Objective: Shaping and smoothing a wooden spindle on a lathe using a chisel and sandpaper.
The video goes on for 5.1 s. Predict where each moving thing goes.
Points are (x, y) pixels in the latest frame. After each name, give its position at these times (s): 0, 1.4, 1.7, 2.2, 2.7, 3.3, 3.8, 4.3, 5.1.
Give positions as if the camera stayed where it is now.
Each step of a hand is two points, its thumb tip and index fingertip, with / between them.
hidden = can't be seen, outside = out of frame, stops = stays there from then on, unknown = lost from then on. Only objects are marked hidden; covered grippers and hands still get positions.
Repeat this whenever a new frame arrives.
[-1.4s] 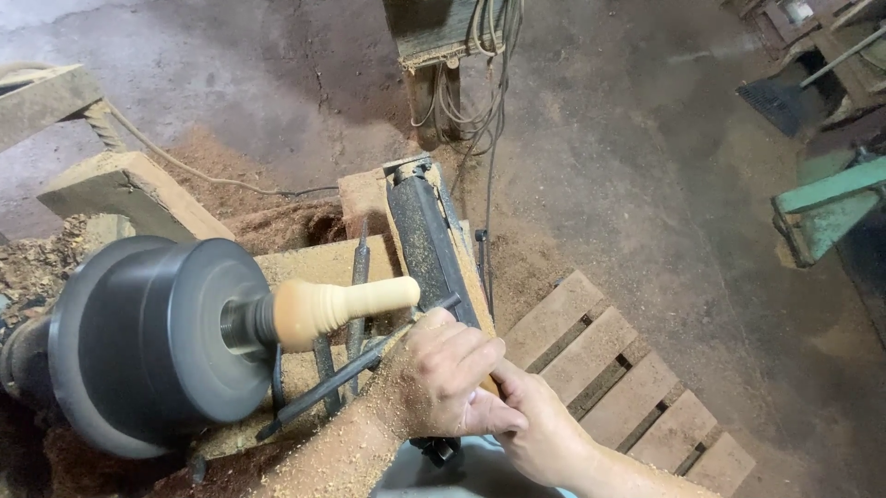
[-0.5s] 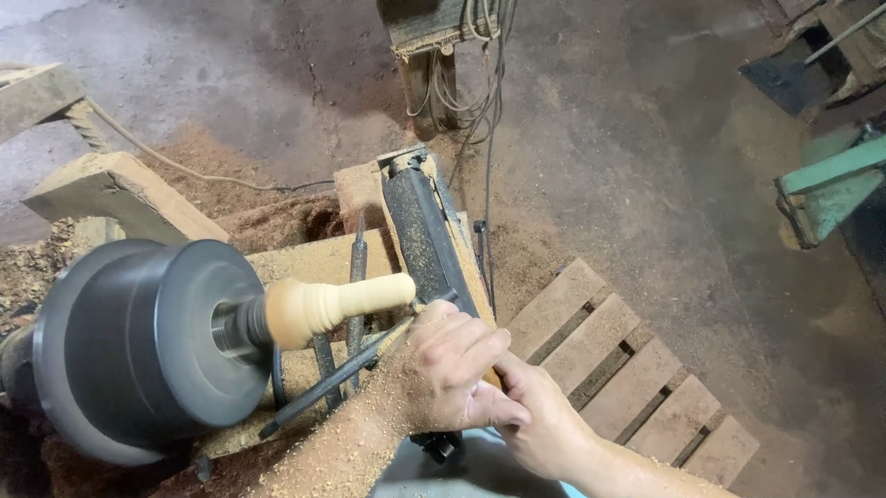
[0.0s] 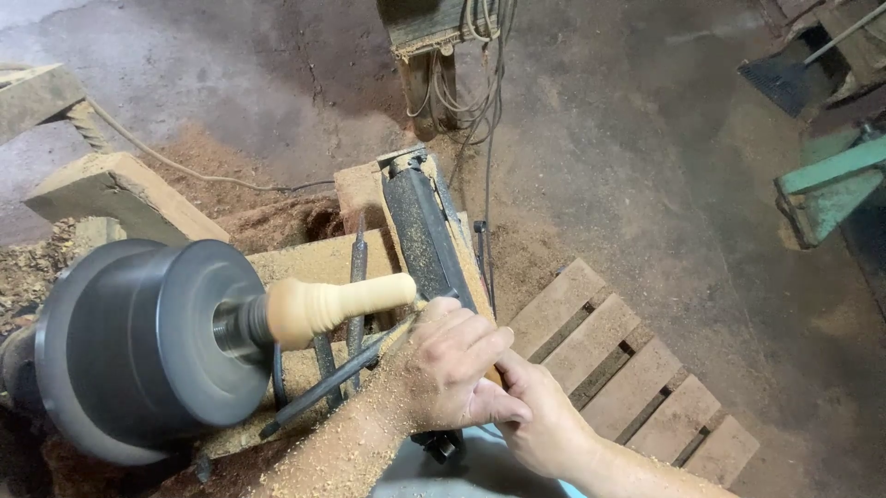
left hand: (521, 427)/(492, 356) (513, 437)/(477, 374) (511, 436)/(476, 375) (508, 432)/(473, 374) (508, 428)/(473, 376) (507, 427)/(471, 378) (508, 429)/(478, 379) (513, 427)/(473, 379) (516, 416)/(488, 363)

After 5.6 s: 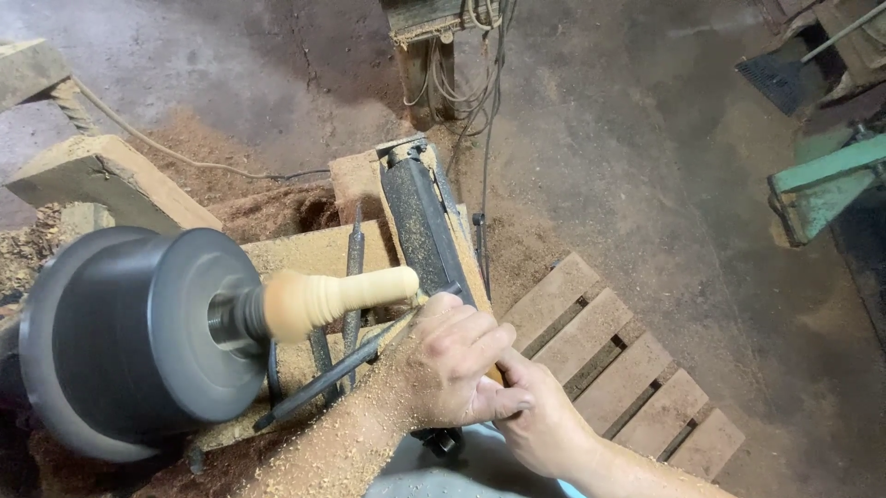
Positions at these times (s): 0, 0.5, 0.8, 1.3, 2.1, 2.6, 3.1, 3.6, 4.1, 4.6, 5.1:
small wooden-handled chisel: (494, 373) (493, 372) (495, 371) (502, 364) (516, 342) (515, 341) (516, 342) (516, 342) (514, 348) (510, 349) (510, 355)
left hand: (525, 412)/(489, 361) (525, 406)/(487, 360) (528, 403)/(490, 359) (537, 395)/(500, 353) (549, 374)/(531, 310) (550, 368)/(516, 332) (548, 372)/(537, 306) (548, 372)/(534, 312) (544, 386)/(533, 313) (537, 384)/(528, 314) (542, 383)/(507, 343)
right hand: (480, 391)/(461, 372) (481, 386)/(464, 370) (480, 384)/(469, 370) (492, 378)/(474, 362) (493, 357)/(487, 354) (491, 355)/(492, 359) (495, 356)/(494, 361) (494, 356)/(494, 361) (491, 360)/(492, 361) (486, 366)/(483, 361) (485, 371)/(482, 366)

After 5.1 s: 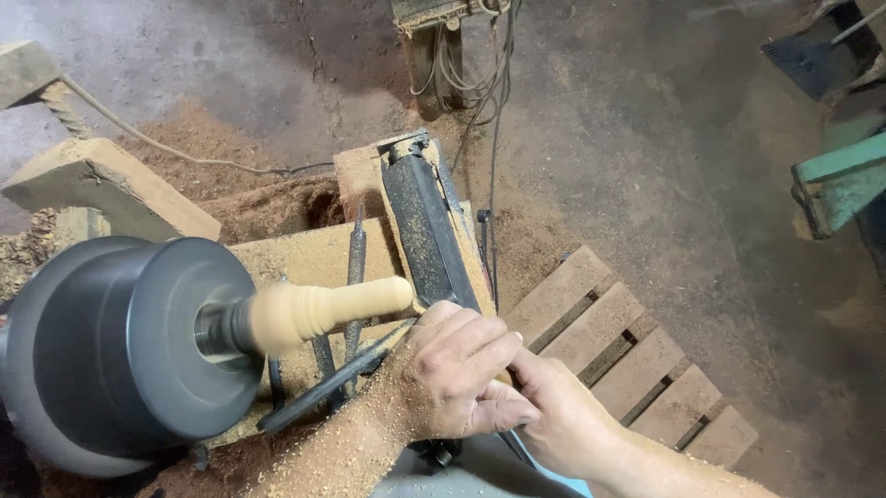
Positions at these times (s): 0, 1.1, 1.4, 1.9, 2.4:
small wooden-handled chisel: (504, 376) (500, 381) (500, 381) (517, 391) (453, 469)
left hand: (530, 423)/(499, 367) (529, 413)/(503, 366) (528, 409)/(498, 370) (514, 437)/(517, 372) (477, 491)/(448, 441)
right hand: (480, 389)/(478, 381) (482, 391)/(473, 378) (488, 394)/(477, 382) (498, 397)/(491, 365) outside/(465, 426)

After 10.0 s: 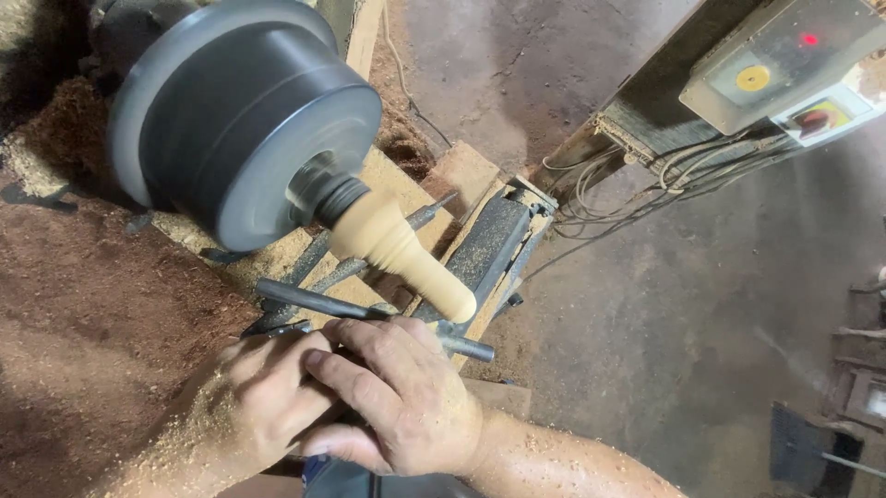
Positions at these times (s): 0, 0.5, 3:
small wooden-handled chisel: (339, 409) (338, 407) (353, 428)
left hand: (336, 382)/(338, 380) (340, 383)/(328, 383) (355, 412)/(366, 383)
right hand: (313, 451)/(313, 355) (312, 450)/(313, 353) (334, 476)/(319, 384)

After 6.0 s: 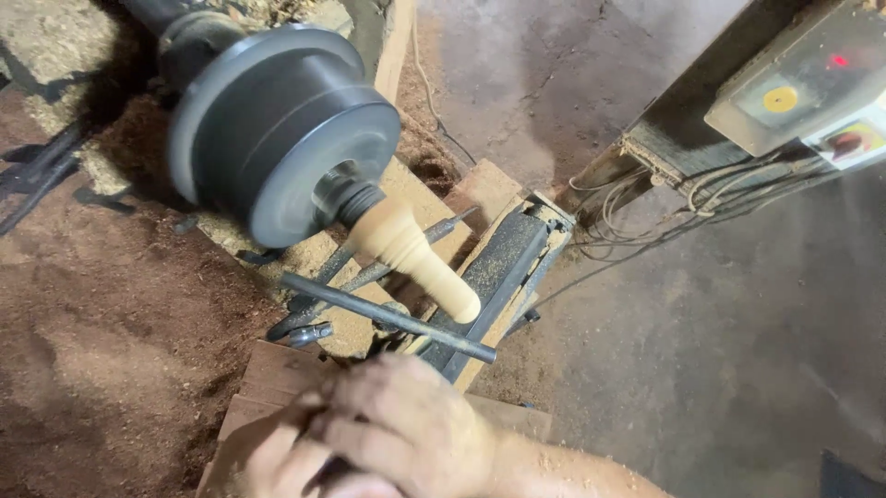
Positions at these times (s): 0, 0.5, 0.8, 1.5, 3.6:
small wooden-handled chisel: (330, 463) (194, 480) (167, 442) (260, 281) (161, 279)
left hand: (343, 451)/(342, 422) (218, 486)/(205, 458) (189, 448)/(189, 420) (266, 291)/(278, 265) (261, 461)/(285, 466)
right hand: (331, 487)/(309, 429) outside outside outside (249, 477)/(250, 437)

